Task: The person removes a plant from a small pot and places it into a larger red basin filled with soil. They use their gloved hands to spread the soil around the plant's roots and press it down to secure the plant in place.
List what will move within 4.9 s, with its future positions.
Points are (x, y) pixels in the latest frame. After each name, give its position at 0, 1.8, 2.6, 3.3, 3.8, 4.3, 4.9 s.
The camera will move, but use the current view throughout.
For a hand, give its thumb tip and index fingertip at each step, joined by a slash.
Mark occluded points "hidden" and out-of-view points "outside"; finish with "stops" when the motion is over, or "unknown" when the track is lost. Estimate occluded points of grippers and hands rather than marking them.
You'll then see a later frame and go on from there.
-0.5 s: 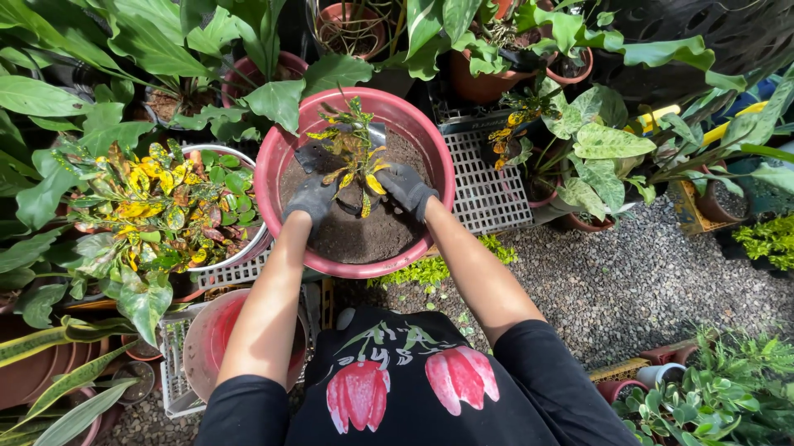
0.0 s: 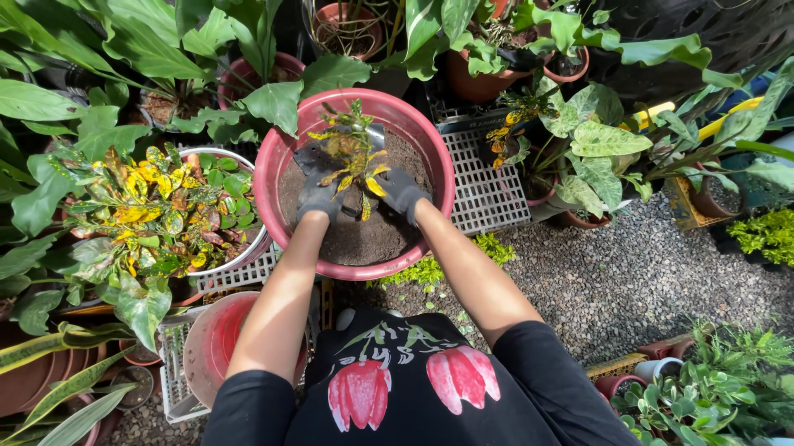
small croton plant with yellow-green leaves and root ball: (357, 166) (365, 158) (383, 144) (386, 147) (352, 158) (360, 164) (371, 167)
left hand: (342, 186)/(340, 171) (339, 186)/(337, 165) (315, 166)/(340, 149) (312, 171)/(349, 158) (332, 196)/(335, 175) (354, 204)/(341, 181) (355, 201)/(355, 190)
right hand: (373, 182)/(374, 178) (369, 207)/(384, 160) (365, 205)/(380, 153) (361, 210)/(382, 157) (353, 208)/(364, 168) (373, 205)/(369, 181) (380, 191)/(375, 184)

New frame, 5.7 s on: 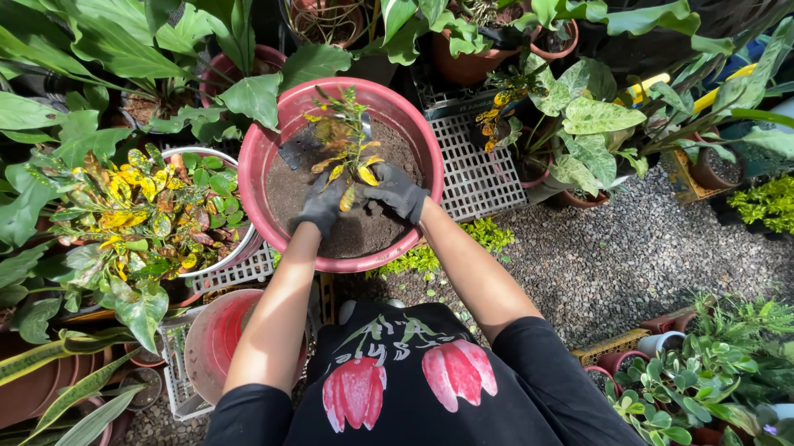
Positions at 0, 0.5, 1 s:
left hand: (352, 194)/(343, 172) (338, 195)/(337, 189) (346, 199)/(345, 194)
right hand: (358, 187)/(355, 176) (373, 172)/(368, 168) (380, 177)/(377, 178)

